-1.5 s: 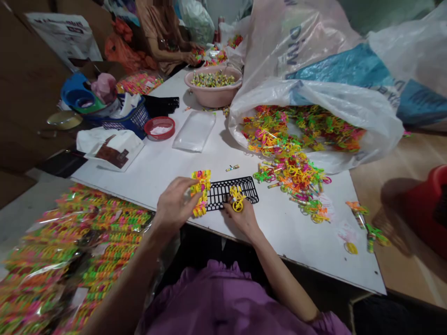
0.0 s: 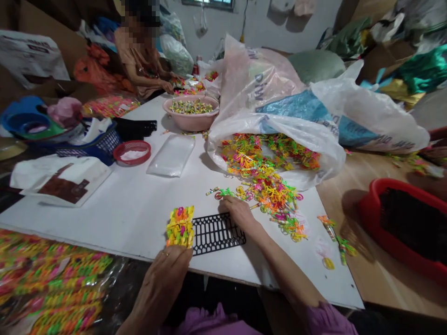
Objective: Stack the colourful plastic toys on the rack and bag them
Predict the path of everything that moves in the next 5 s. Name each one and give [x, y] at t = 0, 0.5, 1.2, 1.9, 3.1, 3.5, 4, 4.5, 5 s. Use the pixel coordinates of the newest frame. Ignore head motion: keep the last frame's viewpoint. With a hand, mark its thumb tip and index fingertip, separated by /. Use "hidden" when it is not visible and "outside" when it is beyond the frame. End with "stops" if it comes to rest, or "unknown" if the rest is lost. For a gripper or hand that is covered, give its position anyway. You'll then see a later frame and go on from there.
black plastic grid rack: [209, 234] [207, 234] [205, 238] [210, 235] [209, 247] [202, 225] [197, 222] stops
green toy bicycle with red wheel: [223, 194] [211, 194] [217, 215] [204, 218] [198, 222] [182, 207] stops
yellow toy bicycle with green handlebar: hidden hidden hidden hidden hidden [234, 190] [203, 207] [190, 228] [193, 232]
left hand: [184, 260]/[193, 251] [189, 234]/[189, 225] [198, 215]/[194, 204] [190, 221]/[198, 216] [197, 236]/[203, 231] [189, 211]/[189, 211] [201, 215]/[194, 217] [179, 245]/[183, 234] [191, 243]/[191, 233]
right hand: [226, 205]/[221, 205] [217, 201]/[220, 201] [205, 225]/[210, 224] [200, 224]/[198, 222] [206, 236]/[203, 231] [241, 191]/[240, 191] [207, 219]/[206, 211] [193, 238]/[189, 240] [194, 242]/[188, 244]

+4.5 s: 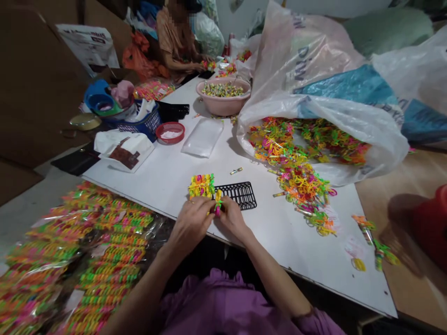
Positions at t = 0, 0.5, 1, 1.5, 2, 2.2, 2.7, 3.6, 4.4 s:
black plastic grid rack: [226, 195] [226, 195] [226, 195] [226, 195] [228, 198] [227, 198] [226, 203] [232, 206] [230, 205]
yellow toy bicycle with green handlebar: [218, 203] [220, 206] [226, 205] [223, 214] [219, 203] [217, 204] [212, 217] [212, 217] hidden
green and pink toy bicycle: hidden hidden hidden hidden hidden hidden hidden [251, 179] [237, 193]
left hand: [211, 212]/[215, 204] [220, 214]/[220, 205] [220, 214]/[222, 203] [218, 216]/[221, 205] [220, 213]/[224, 207] [218, 215]/[222, 210] [215, 190]/[216, 192] [223, 192]/[223, 191] [218, 191]/[223, 186]
right hand: [220, 211]/[217, 212] [221, 215]/[216, 214] [223, 210]/[221, 212] [221, 219]/[216, 215] [217, 216]/[216, 215] [216, 216]/[215, 214] [242, 192]/[239, 188] [257, 185]/[258, 185] [233, 199]/[229, 196]

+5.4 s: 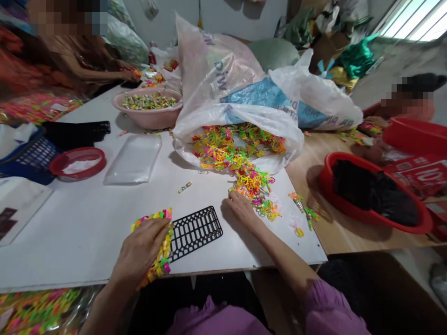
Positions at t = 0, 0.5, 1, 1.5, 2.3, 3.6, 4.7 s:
black plastic grid rack: [184, 236] [185, 233] [186, 236] [174, 225] [175, 221] [184, 239] [181, 243]
orange toy bicycle: [239, 191] [238, 195] [220, 205] [195, 219] [173, 233] [168, 253] hidden
left hand: [170, 226]/[172, 220] [168, 225]/[170, 218] [163, 224]/[167, 222] [159, 216]/[165, 214] [178, 240]/[177, 231] [164, 234]/[169, 227] [166, 234]/[170, 227]

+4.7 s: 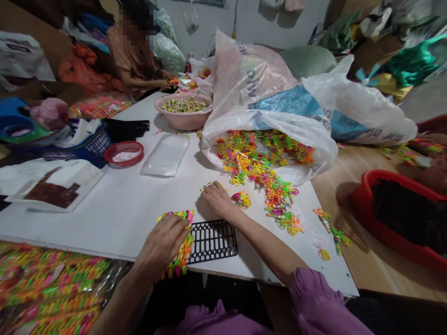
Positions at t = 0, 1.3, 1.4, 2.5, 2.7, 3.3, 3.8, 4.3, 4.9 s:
black plastic grid rack: [200, 242] [200, 239] [200, 239] [203, 229] [204, 236] [202, 239] [201, 238] [202, 247] [201, 242]
yellow toy bicycle with pink trim: [208, 188] [205, 212] [207, 216] [196, 211] [195, 214] [195, 214] hidden hidden hidden
yellow and magenta toy bicycle: [241, 199] [241, 199] [241, 199] [241, 199] [241, 199] [225, 199] [221, 196] [204, 232] [212, 246]
left hand: [187, 231]/[191, 224] [211, 216]/[209, 209] [218, 218]/[212, 220] [199, 217]/[200, 217] [199, 222]/[200, 220] [197, 227]/[199, 224] [202, 212]/[200, 215] [202, 242]/[199, 233] [191, 265]/[196, 255]
right hand: [206, 198]/[205, 200] [210, 222]/[211, 222] [212, 226]/[210, 226] [197, 221]/[196, 220] [216, 216]/[212, 213] [228, 206]/[225, 205] [219, 204]/[222, 207] [204, 238]/[204, 236] [208, 252]/[208, 252]

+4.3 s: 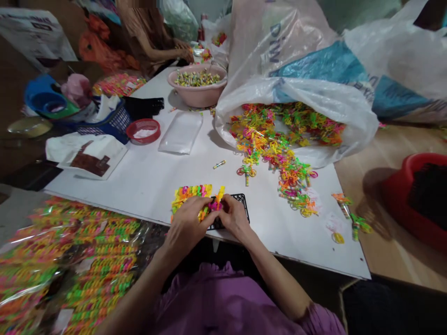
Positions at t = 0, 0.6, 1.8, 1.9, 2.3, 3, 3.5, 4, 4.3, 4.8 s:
black plastic grid rack: [215, 214] [215, 210] [215, 205] [218, 204] [218, 208] [218, 212] [219, 205] [217, 207] [217, 204] [212, 199]
yellow and magenta toy bicycle: [217, 201] [224, 215] [210, 216] [210, 216] hidden hidden hidden hidden hidden hidden
green and yellow toy bicycle: [247, 170] [247, 170] [246, 168] [247, 168] [229, 183] [230, 189] [222, 187] [217, 185] [209, 181] [209, 181]
left hand: [215, 210]/[213, 202] [205, 228]/[210, 220] [207, 201]/[209, 192] [209, 194]/[212, 188] [215, 193]/[217, 188] [232, 192]/[230, 180] [218, 194]/[221, 190] [214, 194]/[219, 193] [213, 196]/[217, 192] [208, 186]/[208, 186]
right hand: [218, 208]/[217, 206] [221, 220]/[220, 221] [246, 180]/[248, 181] [250, 178]/[253, 178] [230, 194]/[234, 194] [224, 200]/[228, 199] [221, 197]/[217, 194] [225, 191]/[222, 189] [256, 144]/[253, 144] [254, 186]/[255, 186]

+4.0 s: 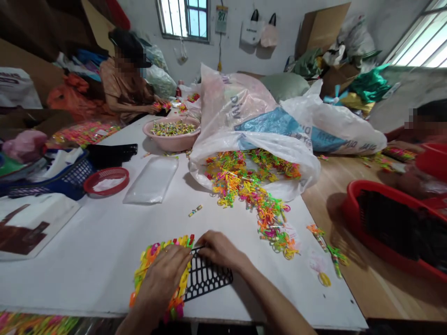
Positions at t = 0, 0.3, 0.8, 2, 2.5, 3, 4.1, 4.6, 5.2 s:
black plastic grid rack: [190, 275] [190, 270] [184, 266] [179, 266] [177, 269] [173, 272] [178, 272] [181, 279] [185, 274]
green and yellow toy bicycle: [190, 243] [180, 239] [180, 239] [180, 239] [180, 239] [180, 239] [180, 239] hidden hidden
green toy bicycle with pink wheel: hidden hidden [226, 228] [199, 263] [180, 271] [180, 270] [178, 282] hidden hidden
yellow and lime toy bicycle: hidden hidden [221, 209] [221, 209] [221, 209] [221, 209] [219, 206] [224, 222] [195, 243]
left hand: [187, 257]/[192, 253] [185, 259]/[190, 251] [179, 249]/[179, 246] [171, 290]/[176, 276] [181, 296]/[188, 286] [172, 296]/[176, 281] [129, 261]/[136, 248] [185, 251]/[185, 246] [188, 249]/[193, 241]
right hand: [201, 246]/[197, 243] [229, 187]/[227, 187] [232, 232]/[233, 232] [187, 277]/[185, 273] [188, 287]/[182, 286] [194, 282]/[189, 283] [224, 203]/[221, 201] [232, 223]/[231, 221] [196, 251]/[193, 247]

